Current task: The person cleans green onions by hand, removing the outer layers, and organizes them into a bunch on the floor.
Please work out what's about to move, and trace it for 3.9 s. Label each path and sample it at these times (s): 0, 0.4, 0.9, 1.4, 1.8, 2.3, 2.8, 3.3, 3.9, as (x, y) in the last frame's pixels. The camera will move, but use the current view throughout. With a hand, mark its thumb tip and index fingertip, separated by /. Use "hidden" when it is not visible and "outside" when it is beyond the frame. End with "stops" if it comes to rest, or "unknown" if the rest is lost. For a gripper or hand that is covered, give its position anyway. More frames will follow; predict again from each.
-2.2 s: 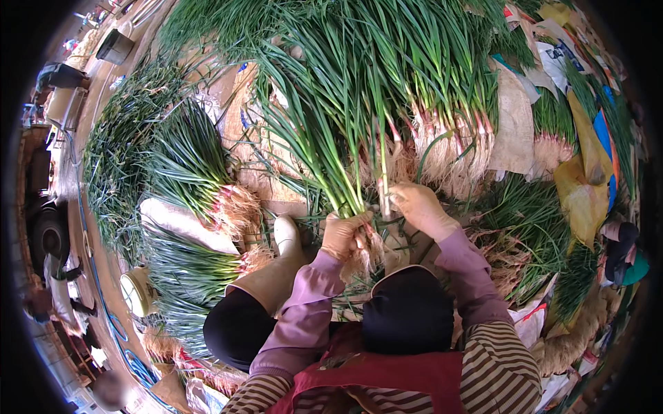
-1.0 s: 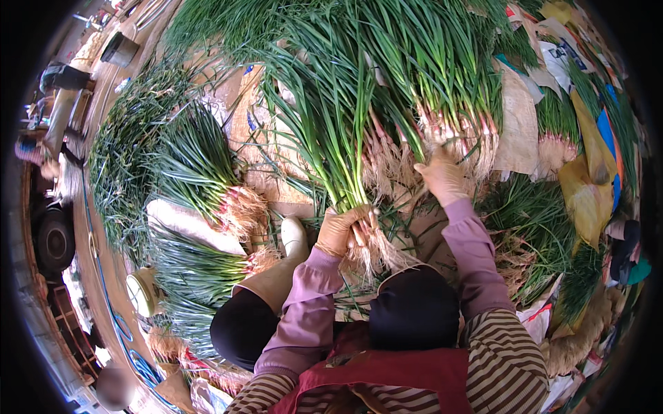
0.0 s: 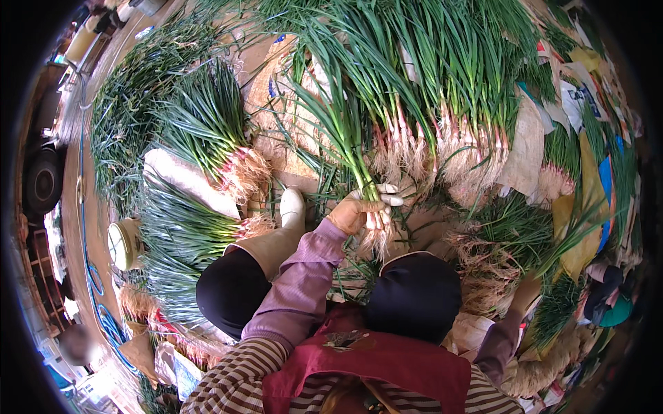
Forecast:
bunch of green onions: (354, 160) (345, 166) (344, 172) (343, 173) (331, 171) (337, 166) (344, 169) (336, 164) (305, 164)
green onion: (418, 112) (418, 112) (418, 112) (418, 112) (418, 112) (415, 119) (374, 145) (358, 149) hidden
left hand: (383, 205)/(394, 189) (370, 221)/(380, 209) (367, 217)/(378, 206) (367, 219)/(377, 209) (356, 214)/(364, 204) (369, 199)/(372, 188) (378, 202)/(377, 197) (366, 196)/(374, 196) (341, 180)/(342, 183)
right hand: (528, 274)/(533, 274) (379, 198)/(374, 164) (385, 195)/(383, 178) (359, 160)/(358, 156) (394, 167)/(392, 172) (429, 153)/(435, 149) (386, 181)/(382, 182) (372, 177)/(367, 183) (371, 140)/(382, 128)

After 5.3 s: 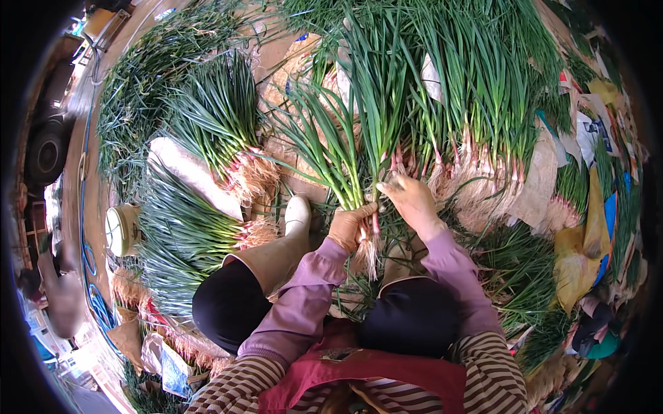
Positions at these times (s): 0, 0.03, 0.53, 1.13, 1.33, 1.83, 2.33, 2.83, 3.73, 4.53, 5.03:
bunch of green onions: (342, 174) (342, 173) (338, 174) (328, 173) (339, 175) (329, 168) (307, 162) (342, 175) (330, 182) (292, 176) (317, 188)
green onion: (374, 155) (374, 155) (359, 155) hidden hidden hidden hidden hidden hidden hidden hidden
green onion: hidden hidden (392, 120) (384, 129) (375, 159) (356, 155) hidden hidden hidden hidden hidden
green onion: hidden hidden hidden hidden hidden hidden (449, 105) (372, 165) (348, 177) hidden hidden
green onion: hidden hidden hidden hidden hidden hidden hidden hidden hidden (337, 150) (337, 190)
left hand: (375, 204)/(375, 208) (375, 205)/(375, 209) (368, 204)/(364, 204) (349, 197)/(352, 197) (368, 206)/(369, 216) (353, 199)/(356, 205) (332, 201)/(339, 193) (362, 215)/(368, 219) (341, 219)/(352, 222) (315, 212)/(323, 200) (347, 219)/(349, 225)
right hand: (380, 187)/(391, 195) (378, 181)/(391, 190) (406, 208)/(405, 211) (383, 182)/(387, 189) (379, 192)/(379, 202) (390, 234)/(393, 230) (474, 147)/(465, 147) (386, 182)/(386, 196) (370, 245)/(371, 250) (365, 182)/(366, 184) (344, 207)/(356, 213)

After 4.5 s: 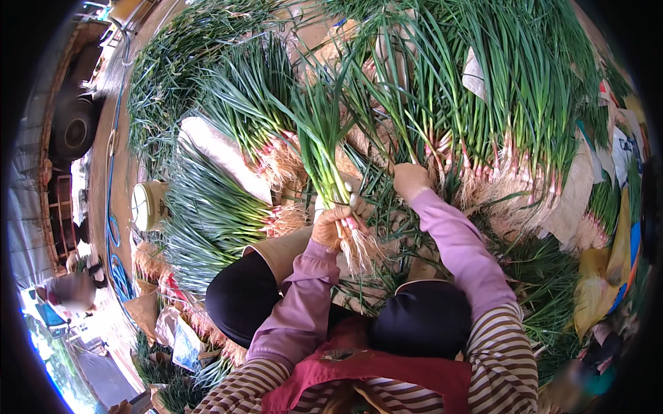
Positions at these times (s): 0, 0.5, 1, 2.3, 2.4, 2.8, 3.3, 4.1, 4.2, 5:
bunch of green onions: (324, 166) (350, 178) (340, 172) (358, 177) (358, 179) (373, 181) (375, 186) (363, 180) stops
green onion: (373, 140) (371, 182) hidden hidden hidden hidden hidden hidden hidden hidden
green onion: (402, 129) (402, 129) (395, 145) (384, 164) (384, 166) hidden hidden hidden hidden hidden
green onion: hidden (415, 128) (415, 128) (415, 128) (415, 128) (415, 128) (415, 128) (415, 128) (416, 128) (393, 170)
left hand: (346, 205)/(355, 192) (378, 214)/(380, 220) (376, 210)/(377, 209) (384, 222)/(388, 223) (385, 222)/(389, 223) (400, 229)/(400, 232) (402, 233)/(398, 236) (391, 223)/(392, 224) (391, 218)/(394, 213) (390, 222)/(400, 223)
right hand: (400, 176)/(401, 178) (376, 201)/(388, 208) (409, 198)/(417, 194) (391, 196)/(400, 200) (395, 202)/(402, 205) (408, 215)/(411, 215) (403, 186)/(406, 189) (441, 201)/(442, 199) (448, 169)/(453, 169) (391, 200)/(397, 209)

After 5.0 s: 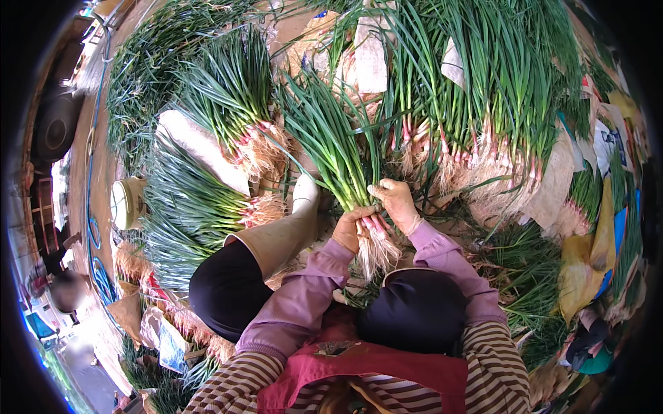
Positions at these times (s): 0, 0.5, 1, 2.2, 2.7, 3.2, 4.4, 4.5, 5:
bunch of green onions: (342, 166) (342, 165) (295, 133) (332, 144) (356, 142) (378, 150) (368, 139) (379, 140) (384, 146)
green onion: hidden hidden hidden hidden (473, 124) (431, 143) hidden hidden hidden
green onion: hidden hidden hidden hidden hidden hidden hidden (471, 106) (427, 133)
left hand: (369, 209)/(379, 209) (367, 206)/(376, 210) (322, 174)/(325, 166) (352, 194)/(358, 194) (380, 194)/(387, 184) (402, 195)/(402, 205) (382, 189)/(395, 175) (393, 192)/(403, 182) (399, 190)/(410, 199)
right hand: (370, 187)/(375, 196) (381, 218)/(370, 185) (423, 221)/(429, 212) (405, 136)/(414, 137) (471, 173)/(468, 168) (436, 179)/(426, 186) (444, 173)/(446, 174) (468, 144)/(471, 151) (426, 166)/(420, 171)

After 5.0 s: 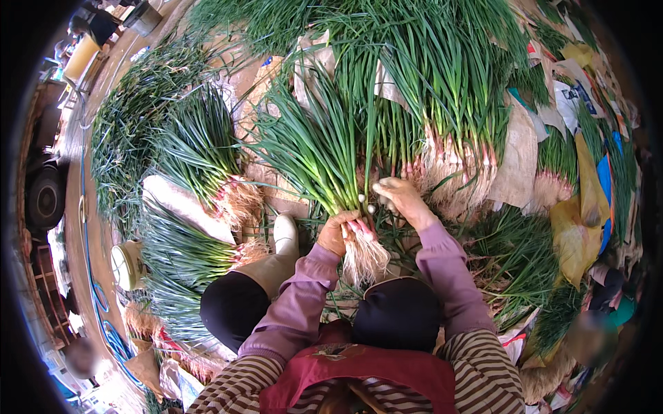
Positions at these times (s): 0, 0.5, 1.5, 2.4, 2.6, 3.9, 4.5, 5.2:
bunch of green onions: (331, 178) (326, 175) (333, 173) (330, 167) (332, 172) (323, 171) (335, 174) (314, 163)
green onion: hidden hidden hidden (421, 105) (404, 136) hidden hidden hidden
green onion: hidden hidden hidden hidden hidden (412, 118) (380, 152) hidden
left hand: (353, 214)/(366, 219) (345, 212)/(357, 212) (353, 207)/(366, 204) (350, 209)/(361, 198) (353, 207)/(364, 197) (345, 210)/(356, 206) (353, 211)/(360, 221) (328, 213)/(343, 194)
right hand: (376, 185)/(374, 191) (383, 228)/(395, 225) (392, 196)/(395, 195) (428, 148)/(434, 152) (409, 179)/(412, 180) (410, 151)/(413, 156) (374, 175)/(384, 178) (420, 190)/(445, 166)

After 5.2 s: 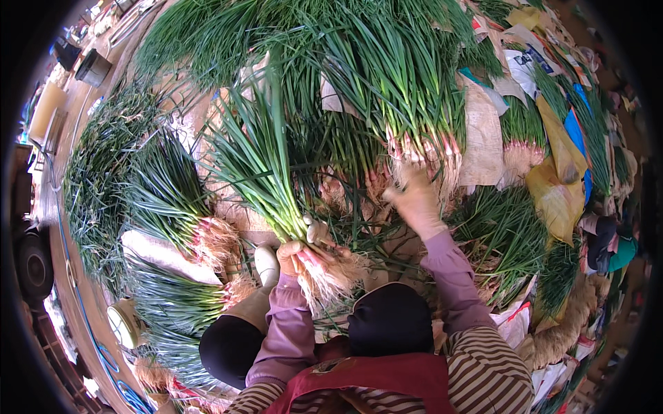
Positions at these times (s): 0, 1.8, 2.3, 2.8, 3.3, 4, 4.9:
bunch of green onions: (273, 197) (258, 210) (255, 214) (289, 207) (303, 212) (304, 218) (273, 217)
clump of uncleaned green onions: (414, 109) (395, 79) (413, 89) (397, 113) stops
green onion: hidden hidden hidden (388, 110) (343, 167) (330, 193) (300, 177)
left hand: (298, 244)/(309, 221) (288, 256)/(298, 231) (281, 259)/(291, 235) (317, 243)/(330, 229) (335, 244)/(347, 245) (333, 249)/(346, 255) (282, 258)/(291, 232)
right hand: (387, 196)/(407, 165) (424, 114)/(415, 109) (460, 132)/(459, 126) (403, 163)/(407, 167) (357, 198)/(358, 198) (360, 216)/(362, 217) (376, 233)/(380, 229)

